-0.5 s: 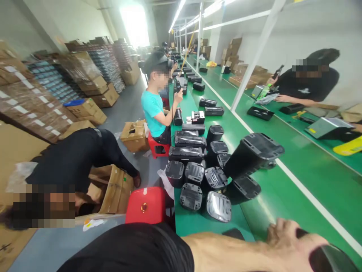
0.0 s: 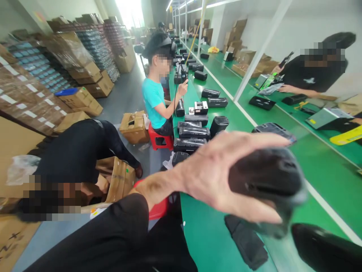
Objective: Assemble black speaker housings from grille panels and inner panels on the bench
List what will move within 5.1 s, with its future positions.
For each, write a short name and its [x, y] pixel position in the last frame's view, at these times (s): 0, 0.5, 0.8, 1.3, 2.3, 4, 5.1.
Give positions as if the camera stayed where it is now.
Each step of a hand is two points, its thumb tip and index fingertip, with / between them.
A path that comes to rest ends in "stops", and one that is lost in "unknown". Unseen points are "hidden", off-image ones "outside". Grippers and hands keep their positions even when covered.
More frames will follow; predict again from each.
black speaker housing: [267, 189] [208, 145] [210, 148] [210, 139] [210, 139] [210, 139] hidden
black speaker housing: hidden [236, 162] [238, 158] [240, 150] stops
black perforated grille panel: outside outside outside outside [222, 258] [222, 258] hidden
black mesh fabric sheet: hidden hidden hidden hidden hidden outside [234, 269]
left hand: [275, 220]/[292, 147] [213, 149]/[220, 128] [217, 154]/[224, 132] [243, 237]/[253, 236] [244, 226]/[244, 221] [252, 232]/[252, 233] [238, 254]/[237, 256]

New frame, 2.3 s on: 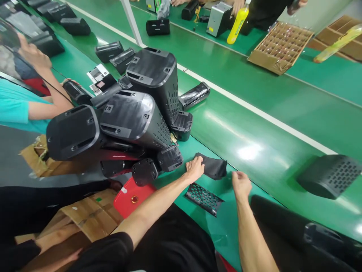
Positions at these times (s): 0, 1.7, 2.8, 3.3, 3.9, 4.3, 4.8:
black perforated grille panel: [204, 199] [204, 199] hidden [206, 198] [215, 210] [216, 212] [219, 211]
black mesh fabric sheet: hidden [257, 176] [210, 203] [207, 199] [217, 211] [218, 213] [221, 212]
left hand: [204, 166]/[203, 162] [210, 166]/[210, 166] [208, 191]/[209, 192] [197, 186]/[196, 179] [207, 194]/[199, 187] [207, 191]/[200, 188] [206, 193]/[202, 186]
right hand: [234, 171]/[232, 174] [266, 178]/[262, 173] [223, 202]/[222, 201] [221, 200]/[224, 199] [236, 217]/[236, 210] [241, 219]/[240, 212] [245, 220]/[243, 212]

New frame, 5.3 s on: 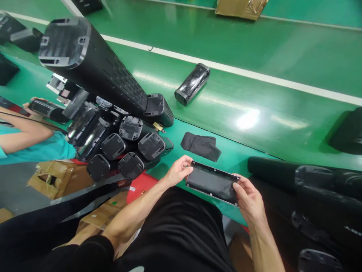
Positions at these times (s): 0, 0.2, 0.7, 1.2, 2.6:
black perforated grille panel: [212, 183] [212, 183] [211, 181] [211, 178] [211, 172]
black mesh fabric sheet: [212, 183] [212, 183] [211, 181] [212, 178] [211, 172]
left hand: [195, 168]/[192, 164] [195, 169]/[192, 164] [194, 166]/[191, 164] [192, 165]/[192, 159] [191, 161]/[192, 154]
right hand: [234, 182]/[235, 176] [234, 182]/[234, 176] [234, 180]/[235, 176] [237, 180]/[239, 175] [236, 172]/[236, 168]

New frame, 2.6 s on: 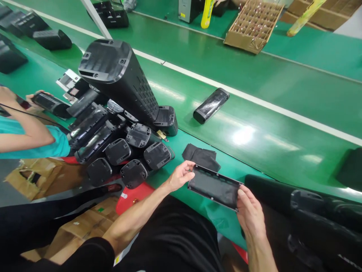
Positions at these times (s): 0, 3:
left hand: [196, 175]/[195, 166] [210, 176]/[240, 185]
right hand: [238, 189]/[237, 185] [234, 226]/[265, 189]

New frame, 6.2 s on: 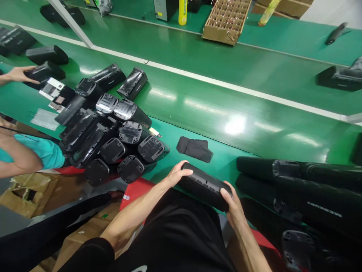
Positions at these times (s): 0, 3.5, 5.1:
black perforated grille panel: hidden [207, 231] [239, 202]
left hand: [192, 170]/[191, 164] [217, 245]/[214, 237] unknown
right hand: [222, 190]/[225, 181] outside [196, 250]/[197, 248]

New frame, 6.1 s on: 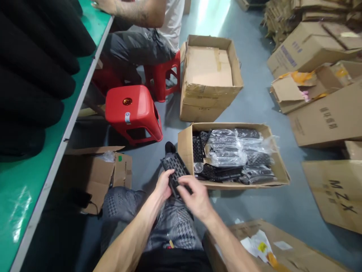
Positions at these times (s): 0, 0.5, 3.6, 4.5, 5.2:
black perforated grille panel: [197, 147] [197, 147] hidden [203, 148] [172, 164]
right hand: [182, 182]/[178, 179] [227, 168]/[225, 170] unknown

